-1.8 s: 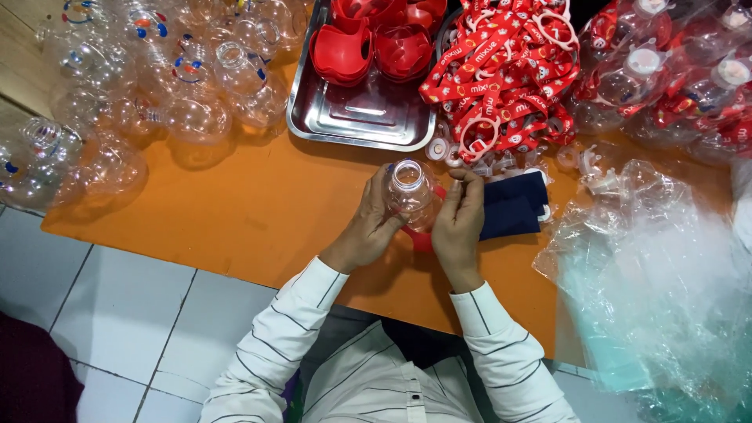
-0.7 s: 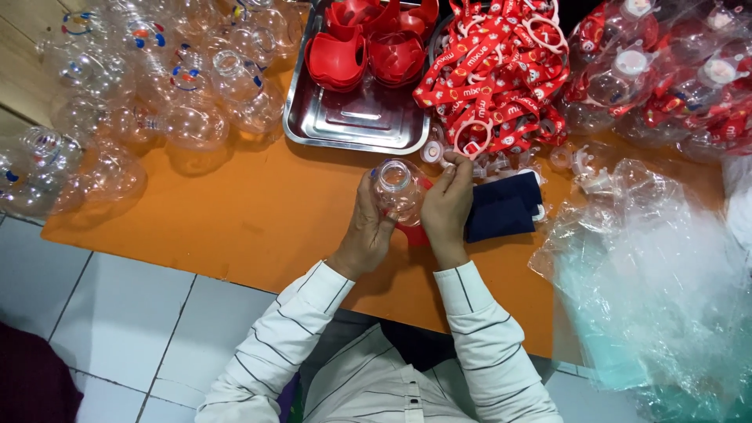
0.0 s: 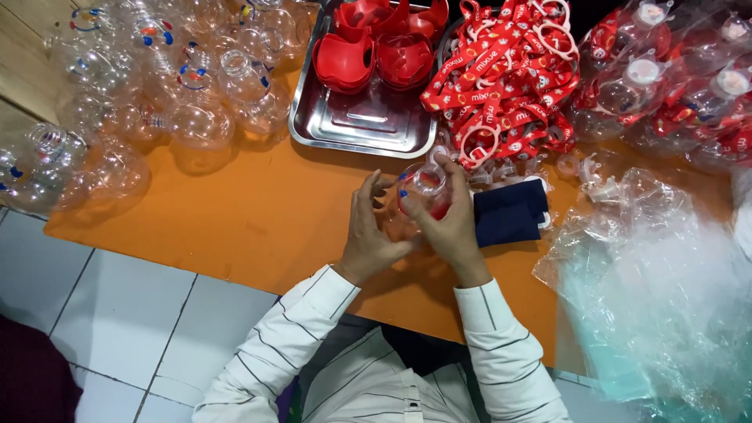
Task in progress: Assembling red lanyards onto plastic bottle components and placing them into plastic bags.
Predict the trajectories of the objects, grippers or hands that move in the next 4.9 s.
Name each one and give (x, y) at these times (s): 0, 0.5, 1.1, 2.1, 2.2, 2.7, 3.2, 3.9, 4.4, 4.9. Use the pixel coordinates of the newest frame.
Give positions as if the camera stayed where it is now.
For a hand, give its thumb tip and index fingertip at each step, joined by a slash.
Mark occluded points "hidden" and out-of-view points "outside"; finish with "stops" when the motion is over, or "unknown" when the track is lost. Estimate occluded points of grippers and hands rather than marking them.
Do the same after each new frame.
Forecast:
clear plastic bottle with red cape: (416, 200) (420, 193) (413, 193) (406, 200) (404, 194) (391, 194) (390, 193) (403, 223) stops
red lanyard with pink ring: (482, 137) (482, 137) (482, 137) (482, 137) (482, 137) (485, 142) (503, 131) (476, 296) (433, 286) (483, 266)
left hand: (417, 236)/(378, 172) (429, 237)/(388, 167) (427, 232)/(381, 171) (417, 226)/(386, 179) (416, 225)/(385, 179) (421, 222)/(366, 170) (407, 230)/(360, 174) (381, 302)/(382, 251) (387, 241)/(406, 244) (396, 311)/(395, 305)
right hand: (406, 203)/(440, 156) (411, 221)/(438, 155) (411, 208)/(415, 181) (395, 228)/(425, 170) (397, 226)/(421, 173) (469, 170)/(485, 157) (508, 147)/(502, 132) (538, 237)/(517, 231) (474, 260)/(455, 265) (599, 220)/(579, 246)

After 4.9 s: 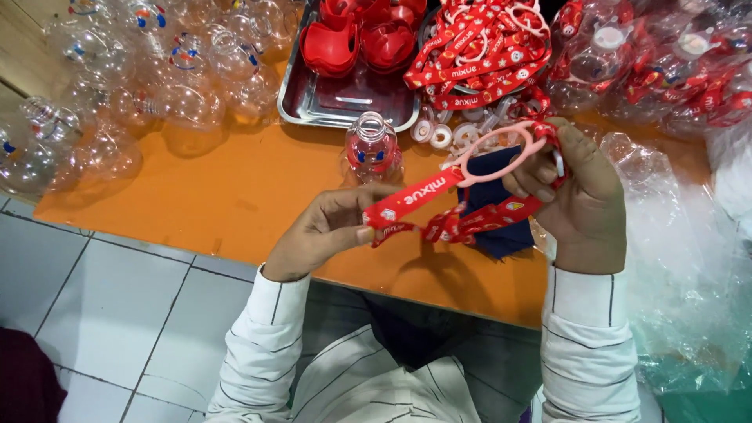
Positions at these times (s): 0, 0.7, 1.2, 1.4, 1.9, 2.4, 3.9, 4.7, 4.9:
red lanyard with pink ring: (458, 197) (417, 200) (388, 212) (386, 216) (410, 218) (436, 201) (446, 218) (465, 216) (471, 212)
left hand: (373, 233)/(373, 232) (322, 162)/(311, 167) (295, 193)/(282, 185) (298, 191)/(292, 182) (438, 231)/(427, 198) (381, 195)/(388, 182) (403, 189)/(414, 198) (418, 246)/(418, 204) (422, 250)/(424, 209)
right hand: (561, 130)/(545, 158) (527, 199)/(521, 197) (476, 234)/(478, 200) (467, 245)/(469, 206) (441, 205)/(416, 203) (495, 159)/(477, 182) (498, 160)/(478, 185) (535, 150)/(517, 172) (544, 148)/(527, 177)

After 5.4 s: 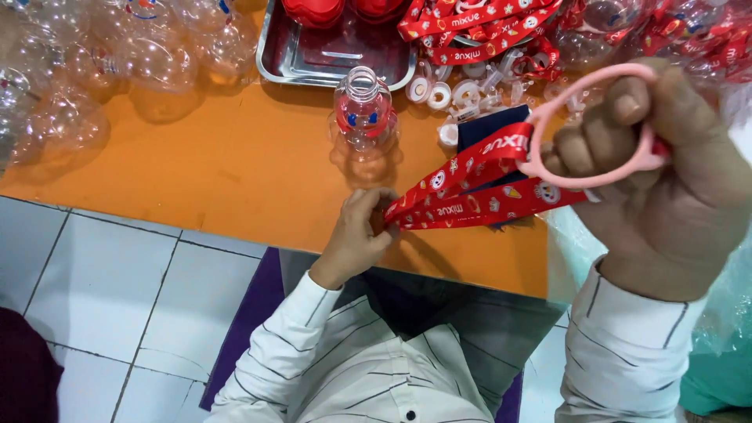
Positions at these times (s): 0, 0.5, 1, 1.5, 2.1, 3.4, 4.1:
red lanyard with pink ring: (511, 168) (443, 194) (411, 185) (400, 180) (388, 187) (370, 178) (374, 175)
left hand: (401, 227)/(397, 202) (404, 160)/(441, 157) (332, 126)/(365, 135) (344, 134)/(353, 149) (366, 149)/(357, 149) (351, 98)/(342, 104) (352, 95)/(348, 99)
right hand: (668, 85)/(619, 121) (488, 124)/(470, 153) (480, 120)/(444, 126) (466, 155)/(438, 133) (408, 164)/(403, 168) (370, 92)/(388, 105) (376, 89)/(392, 100)

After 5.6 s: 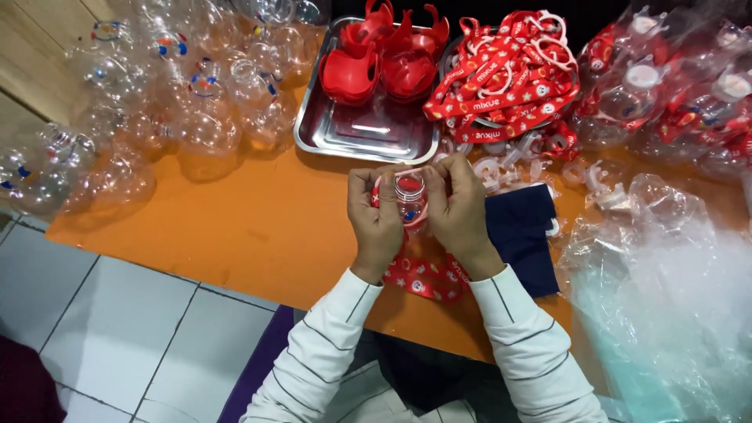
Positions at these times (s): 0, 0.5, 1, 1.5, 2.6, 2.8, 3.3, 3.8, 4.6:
clear plastic bottle with red cape: (408, 206) (408, 206) (408, 206) (417, 220) (412, 201) (409, 205) (412, 198) (420, 176) (415, 174)
red lanyard with pink ring: (421, 266) (413, 259) (412, 262) (414, 264) (419, 262) (419, 266) (424, 259) (410, 255) (404, 250)
left hand: (389, 175)/(389, 184) (384, 171)/(379, 184) (381, 177)/(374, 190) (383, 188)/(379, 196) (400, 234)/(386, 193) (406, 238)/(392, 187) (410, 238)/(397, 189) (380, 202)/(392, 190) (392, 216)/(385, 226)
right hand: (431, 167)/(439, 181) (437, 176)/(437, 197) (432, 178)/(425, 192) (435, 197)/(438, 214) (440, 200)/(438, 201) (434, 210)/(433, 201) (452, 187)/(457, 182) (402, 237)/(424, 171) (409, 240)/(418, 184)

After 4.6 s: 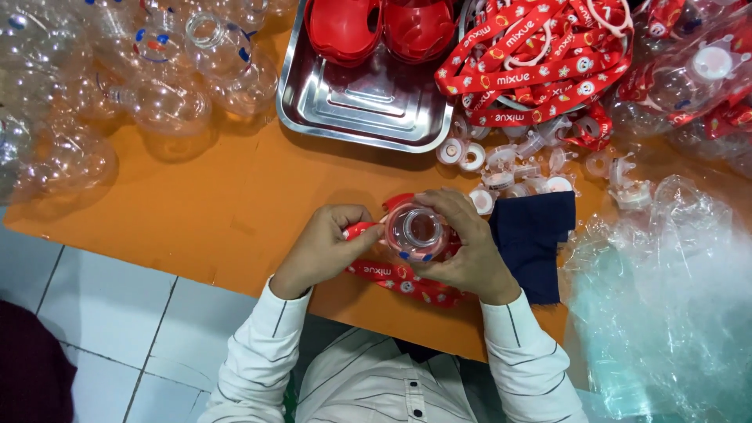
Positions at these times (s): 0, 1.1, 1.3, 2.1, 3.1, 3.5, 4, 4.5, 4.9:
clear plastic bottle with red cape: (416, 231) (418, 230) (420, 227) (411, 225) (444, 230) (440, 246) (437, 252) (422, 238) (418, 237)
red lanyard with pink ring: (397, 270) (397, 269) (395, 269) (412, 273) (401, 249) (397, 256) (376, 273) stops
left hand: (386, 231)/(377, 241) (382, 232)/(377, 241) (379, 231)/(374, 238) (369, 209)/(370, 215) (315, 198)/(318, 192) (331, 211)/(324, 201) (464, 296)/(449, 214) (449, 269)/(429, 206) (448, 268)/(423, 209)
right hand: (403, 258)/(417, 199) (402, 264)/(422, 195) (404, 262)/(427, 194) (450, 239)/(459, 248) (490, 252)/(498, 262) (479, 273)/(484, 259) (430, 292)/(450, 217) (422, 271)/(445, 213) (428, 280)/(447, 223)

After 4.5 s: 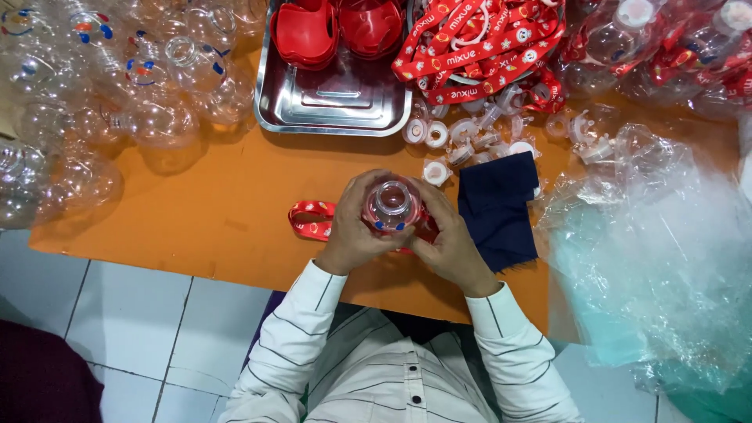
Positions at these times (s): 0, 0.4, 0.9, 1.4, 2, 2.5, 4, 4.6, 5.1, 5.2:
translucent white bottle cap: (436, 173) (436, 173) (431, 175) (424, 176) (387, 201) (373, 205) (388, 197) stops
right hand: (393, 237)/(406, 182) (398, 244)/(407, 189) (433, 190)/(422, 159) (426, 195)/(421, 149) (396, 216)/(370, 187) (379, 241)/(359, 165) (383, 208)/(394, 153) (377, 222)/(385, 142) (378, 218)/(400, 147) (385, 216)/(405, 152)

